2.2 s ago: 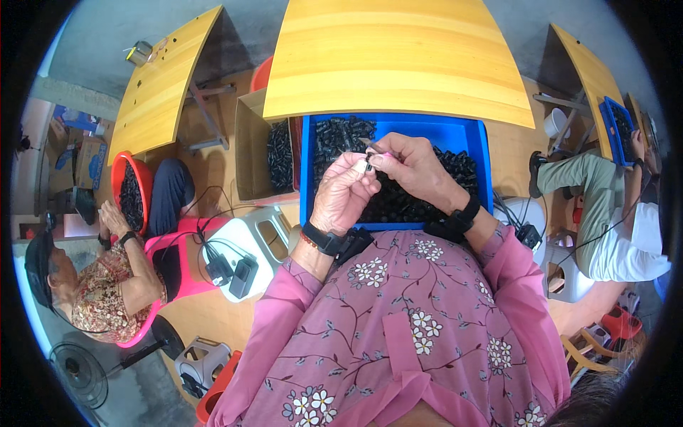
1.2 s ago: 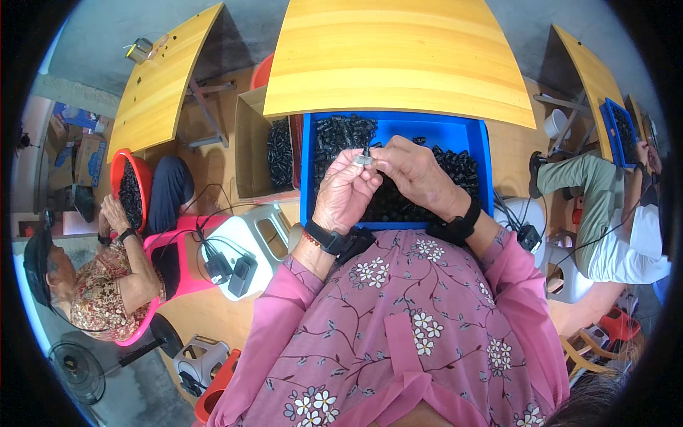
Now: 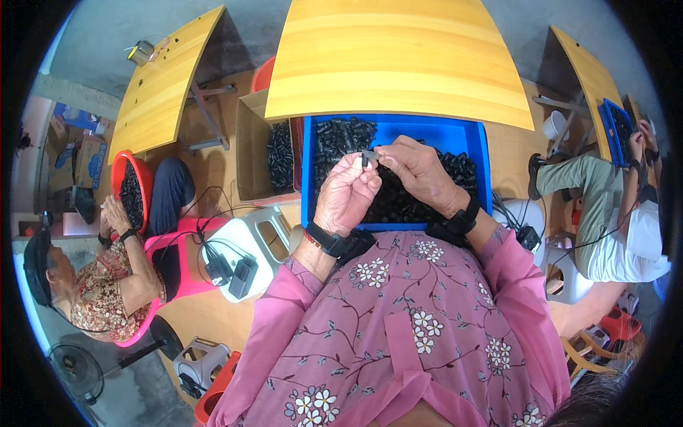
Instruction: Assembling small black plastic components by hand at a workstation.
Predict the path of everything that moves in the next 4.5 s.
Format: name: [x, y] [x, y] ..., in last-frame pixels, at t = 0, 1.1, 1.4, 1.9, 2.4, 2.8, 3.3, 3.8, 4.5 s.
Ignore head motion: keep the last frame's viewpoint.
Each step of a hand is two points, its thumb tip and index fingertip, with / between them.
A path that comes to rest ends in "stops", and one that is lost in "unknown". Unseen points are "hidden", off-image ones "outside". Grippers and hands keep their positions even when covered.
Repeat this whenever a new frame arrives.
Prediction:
small pink-handled knife: [378, 156] [384, 148] [382, 149] [390, 153] [387, 153] [399, 146] [390, 151] [390, 148] [376, 163]
left hand: [356, 161]/[361, 156] [364, 159]/[369, 159] [363, 160]/[366, 165] [263, 150]/[258, 146] [297, 141]/[300, 132] [369, 160]/[377, 161] [366, 162]/[370, 158] [363, 162]/[371, 156] [361, 162]/[365, 155]

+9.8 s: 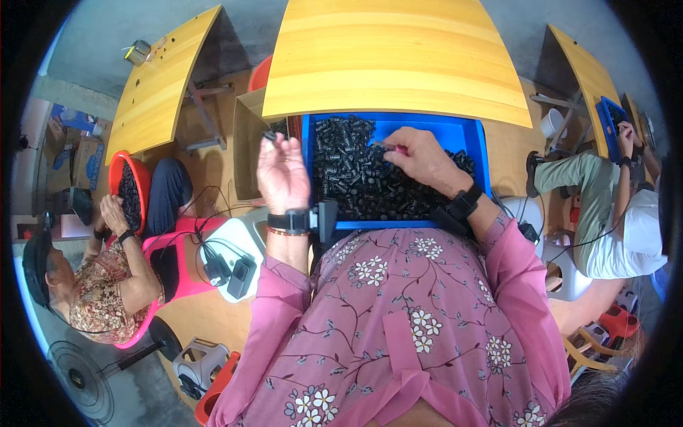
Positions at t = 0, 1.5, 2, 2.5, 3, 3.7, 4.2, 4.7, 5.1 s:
small pink-handled knife: [392, 147] [397, 139] [389, 145] [387, 152] [389, 154] [387, 144] [376, 160] stops
left hand: [267, 142]/[269, 134] [365, 158]/[365, 154] [364, 162]/[371, 158] [359, 157]/[364, 151] [357, 157]/[362, 154] [364, 161]/[370, 154] stops
right hand: [388, 156]/[388, 146] [381, 149]/[378, 144] [379, 155]/[376, 151] [374, 166]/[378, 158] [377, 164]/[384, 160] [393, 150]/[386, 141] [382, 163]/[376, 152] stops

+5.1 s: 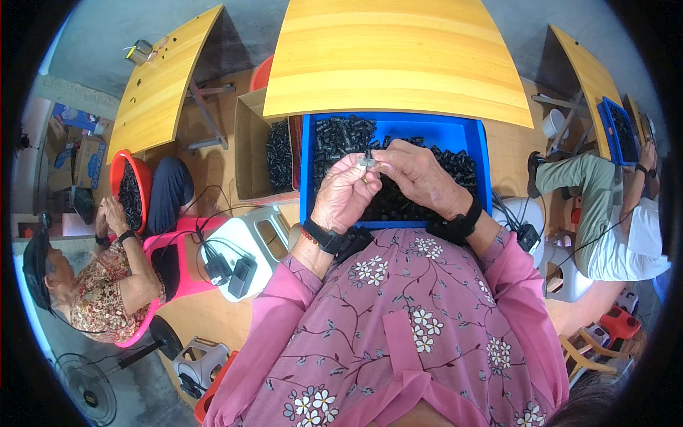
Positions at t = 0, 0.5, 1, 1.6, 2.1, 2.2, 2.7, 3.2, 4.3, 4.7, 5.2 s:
small pink-handled knife: [377, 162] [376, 165] [378, 155] [375, 161] [386, 146] [381, 151] [393, 131] [378, 146] [395, 141] [394, 146] [390, 150]
small black plastic part: [368, 157] [366, 156] [367, 157] [365, 157] [365, 157] [368, 158] [339, 145] hidden hidden hidden hidden
left hand: [362, 162]/[367, 155] [358, 158]/[359, 158] [359, 156]/[364, 158] [357, 159]/[360, 158] [359, 156]/[361, 159] [360, 156]/[362, 159] [330, 145]/[335, 144] [261, 146]/[251, 144] [369, 161]/[374, 158] stops
right hand: [384, 167]/[377, 156] [382, 168]/[375, 156] [386, 160]/[380, 153] [383, 165]/[375, 156] [385, 155]/[384, 143] [380, 160]/[378, 147] [386, 141]/[386, 140] [377, 152]/[373, 141] [382, 152]/[375, 141] [381, 158]/[380, 150] [382, 161]/[379, 152]

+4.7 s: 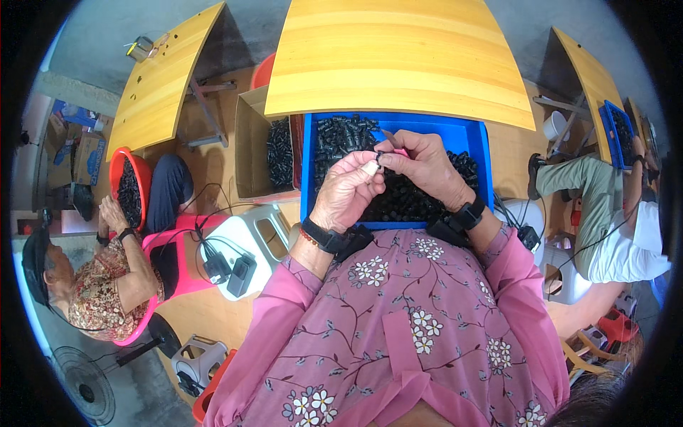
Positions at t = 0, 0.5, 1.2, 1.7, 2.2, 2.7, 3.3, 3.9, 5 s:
small pink-handled knife: [396, 146] [392, 150] [391, 151] [398, 147] [391, 150] [394, 147] [394, 150] [394, 150] [382, 156]

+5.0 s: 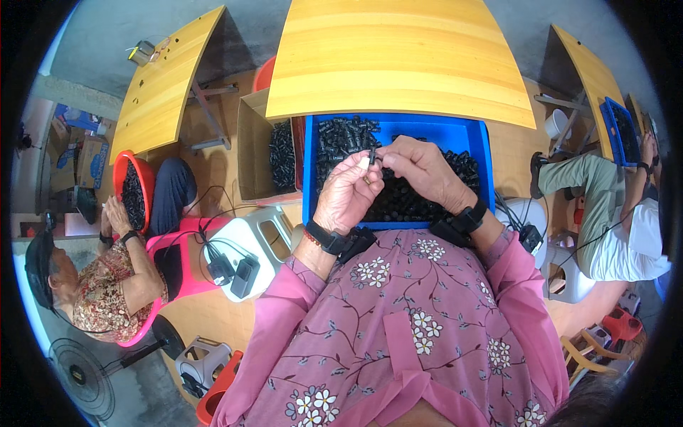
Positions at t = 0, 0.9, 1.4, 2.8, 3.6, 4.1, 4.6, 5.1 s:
small pink-handled knife: [381, 158] [390, 147] [376, 151] [398, 153] [399, 146] [393, 151] [391, 147] [378, 162]
small black plastic part: [372, 157] [267, 137] hidden hidden hidden hidden hidden hidden
small black plastic part: hidden hidden hidden [383, 162] [382, 158] [379, 158] [379, 164] [369, 156]
left hand: [364, 161]/[369, 154] [268, 145]/[265, 136] [279, 140]/[275, 130] [370, 158]/[374, 158] [370, 159]/[375, 158] [370, 159]/[377, 159] [371, 162]/[377, 163] [362, 160]/[367, 156]
right hand: [388, 157]/[381, 155] [389, 154]/[391, 144] [370, 160]/[374, 153] [389, 161]/[389, 150] [390, 157]/[388, 155] [385, 161]/[382, 155] [387, 157]/[384, 157] [384, 167]/[380, 158]

